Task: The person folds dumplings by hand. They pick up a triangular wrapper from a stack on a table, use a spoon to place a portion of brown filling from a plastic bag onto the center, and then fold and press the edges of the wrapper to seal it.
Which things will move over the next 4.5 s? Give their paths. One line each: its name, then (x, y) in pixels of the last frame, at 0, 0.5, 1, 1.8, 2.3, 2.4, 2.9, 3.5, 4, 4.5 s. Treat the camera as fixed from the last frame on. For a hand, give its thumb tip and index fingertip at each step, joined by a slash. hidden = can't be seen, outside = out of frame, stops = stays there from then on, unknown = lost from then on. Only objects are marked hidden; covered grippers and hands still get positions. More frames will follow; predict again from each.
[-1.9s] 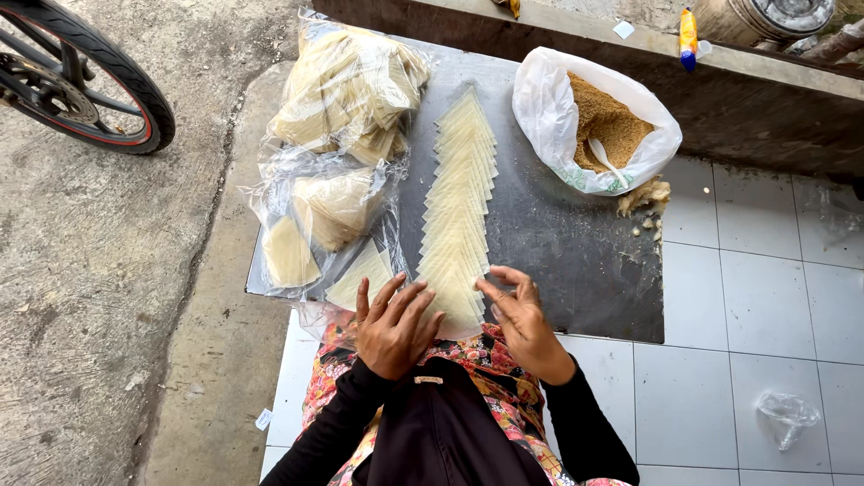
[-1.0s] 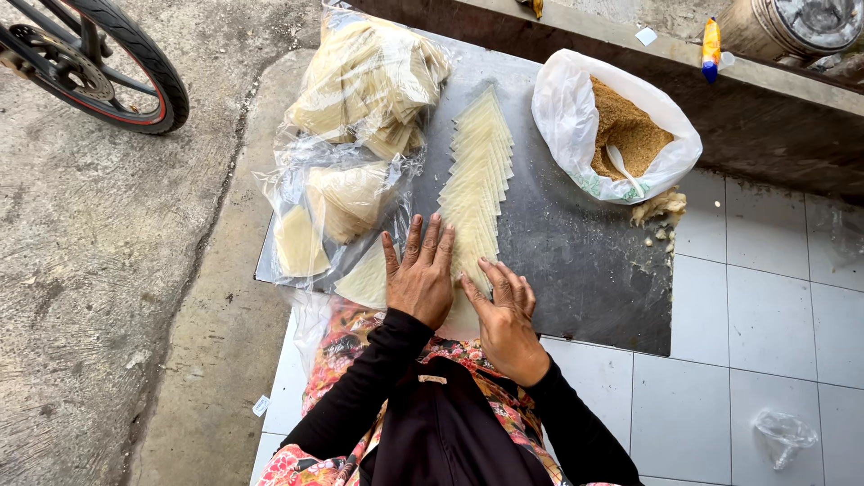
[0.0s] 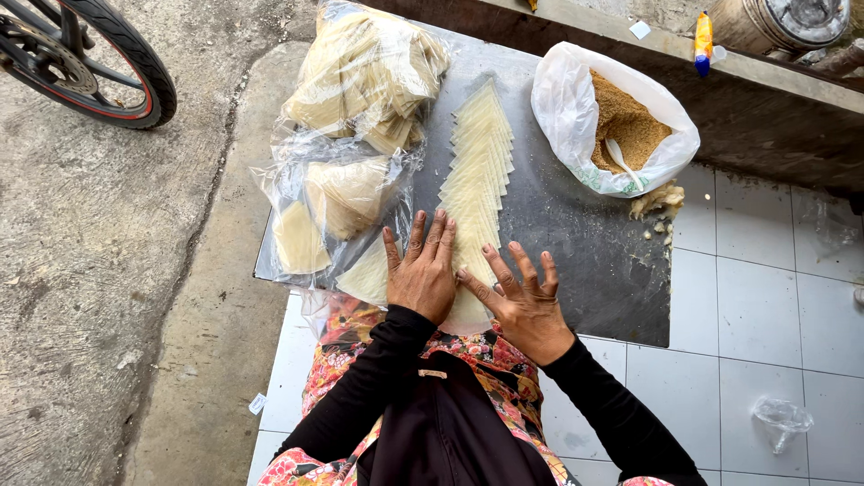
left hand: (454, 266)/(448, 220) (443, 258)/(448, 220) (442, 256)/(448, 220) (457, 200)/(460, 166) stops
right hand: (499, 285)/(460, 273) (511, 249)/(466, 237) (515, 222)/(469, 210) (511, 222)/(471, 208) (526, 196)/(503, 169) (557, 210)/(537, 180) (662, 253)/(661, 219) (666, 247)/(647, 232) (506, 229)/(477, 208) (525, 197)/(503, 179)

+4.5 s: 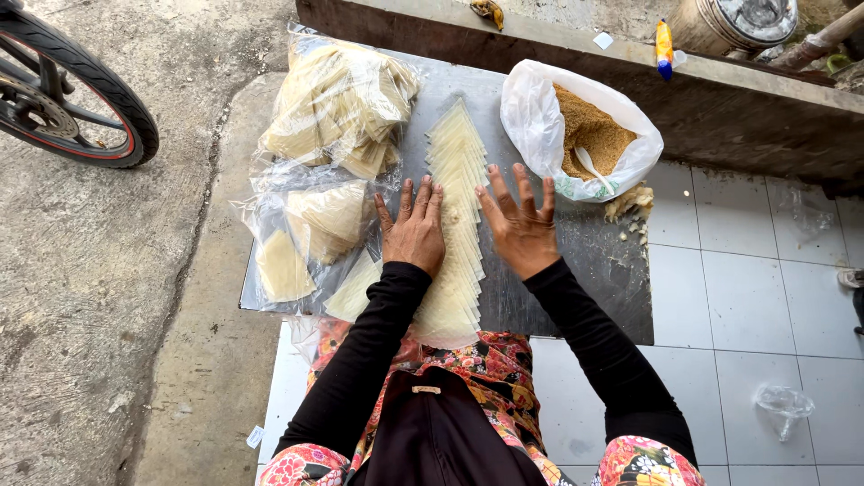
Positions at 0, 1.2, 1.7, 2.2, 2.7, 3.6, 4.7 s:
left hand: (431, 216)/(434, 185) (430, 217)/(435, 186) (425, 219)/(433, 185) (438, 172)/(446, 155) stops
right hand: (502, 207)/(480, 191) (501, 167)/(456, 166) (497, 162)/(453, 156) (493, 161)/(454, 160) (494, 141)/(457, 128) (637, 250)/(633, 221) (482, 158)/(463, 135)

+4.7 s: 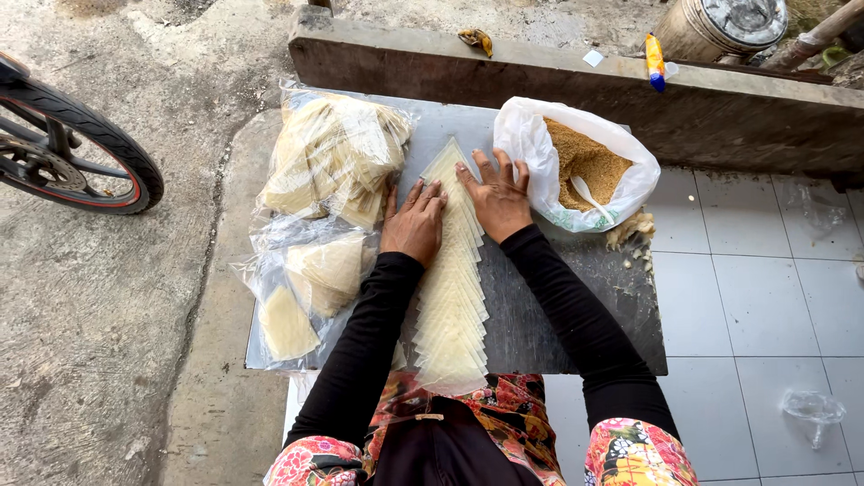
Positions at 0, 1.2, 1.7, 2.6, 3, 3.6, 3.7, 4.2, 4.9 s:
left hand: (438, 213)/(443, 194) (440, 212)/(445, 195) (442, 209)/(446, 195) (434, 209)/(439, 192) (435, 205)/(440, 191) (437, 205)/(439, 191) (438, 203)/(440, 191) (437, 202)/(440, 188) (428, 186)/(427, 163)
right hand: (481, 190)/(461, 169) (486, 150)/(457, 141) (493, 180)/(467, 168) (720, 308)/(675, 271) (686, 293)/(646, 262) (675, 306)/(673, 272) (679, 303)/(666, 269) (677, 351)/(662, 313) (684, 373)/(687, 357)

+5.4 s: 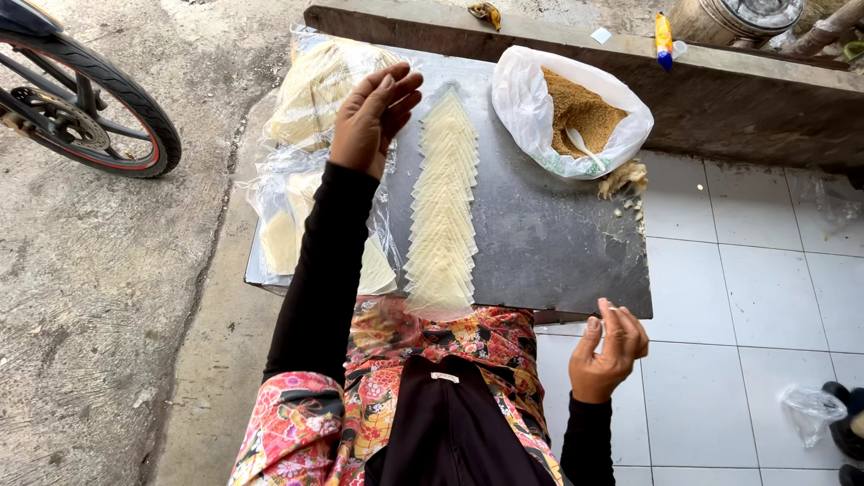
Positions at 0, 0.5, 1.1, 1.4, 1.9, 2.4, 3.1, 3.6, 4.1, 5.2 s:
small stack of triangular wrappers: (377, 270) (377, 270) (362, 264) (427, 215) (518, 270) (513, 271) (512, 269) (509, 268) stops
left hand: (384, 83)/(402, 70) (364, 297)/(362, 280) (365, 276)/(360, 268) (433, 223)/(426, 214) (504, 298)/(511, 287) (503, 299)/(507, 287) (497, 306)/(506, 295) (500, 305)/(506, 293) (501, 301)/(505, 286) (498, 302)/(507, 280)
right hand: (595, 319)/(601, 304) (458, 342)/(458, 327) (464, 361)/(463, 347) (488, 356)/(487, 347) (581, 328)/(585, 316) (529, 251)/(533, 240) (533, 232)/(535, 230) (530, 226)/(533, 224) (657, 211)/(649, 192) (643, 210)/(634, 180)

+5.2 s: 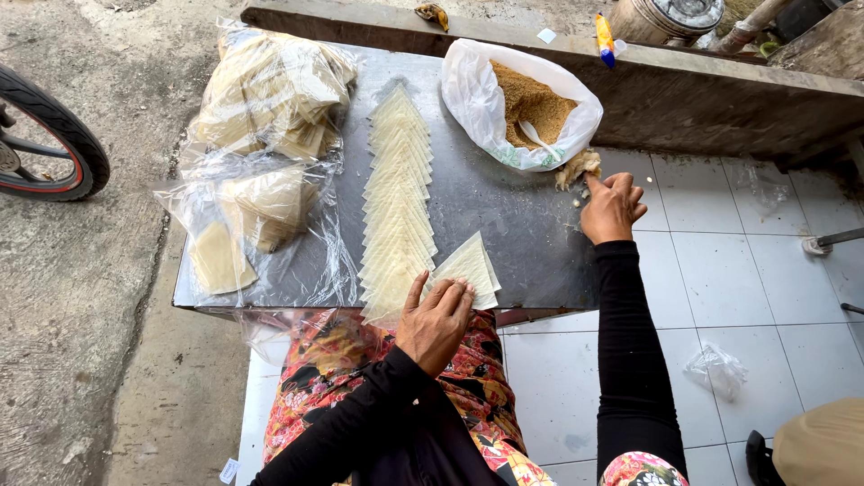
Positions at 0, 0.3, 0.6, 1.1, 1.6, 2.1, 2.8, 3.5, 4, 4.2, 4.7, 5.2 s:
white plastic spoon: (536, 136) (536, 136) (536, 136) (536, 136) (536, 136) (536, 136) (536, 136) (536, 136) (536, 136) (536, 136) (536, 143) (555, 128)
right hand: (597, 207)/(586, 179) (602, 207)/(581, 187) (591, 205)/(575, 181) (523, 255)/(502, 250) (507, 256)/(482, 242) (512, 253)/(472, 250) (648, 224)/(623, 198) (632, 229)/(595, 211) (648, 218)/(649, 208) (576, 185)/(582, 167) (548, 152)/(551, 143) (563, 137)/(569, 133)

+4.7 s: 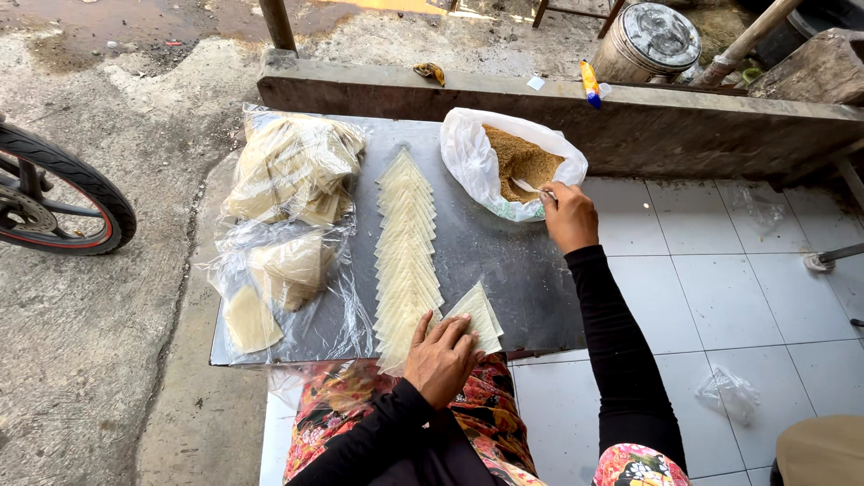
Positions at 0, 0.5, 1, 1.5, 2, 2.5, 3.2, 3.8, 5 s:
white plastic spoon: (532, 189) (548, 174) (535, 184) (552, 186) (519, 299) (494, 339) (492, 336) (499, 319) (541, 198)
left hand: (478, 351)/(472, 338) (472, 351)/(470, 337) (468, 352)/(476, 334) (465, 349)/(467, 333) (455, 355)/(452, 344) (457, 356)/(455, 347) (455, 355)/(452, 341) (456, 355)/(454, 341) (451, 351)/(464, 335)
right hand: (543, 195)/(546, 187) (557, 180)/(562, 177) (544, 188)/(545, 186) (572, 195)/(573, 192) (552, 314)/(548, 307) (524, 358)/(523, 347) (525, 360)/(525, 350) (537, 333)/(534, 329) (552, 305)/(554, 281)

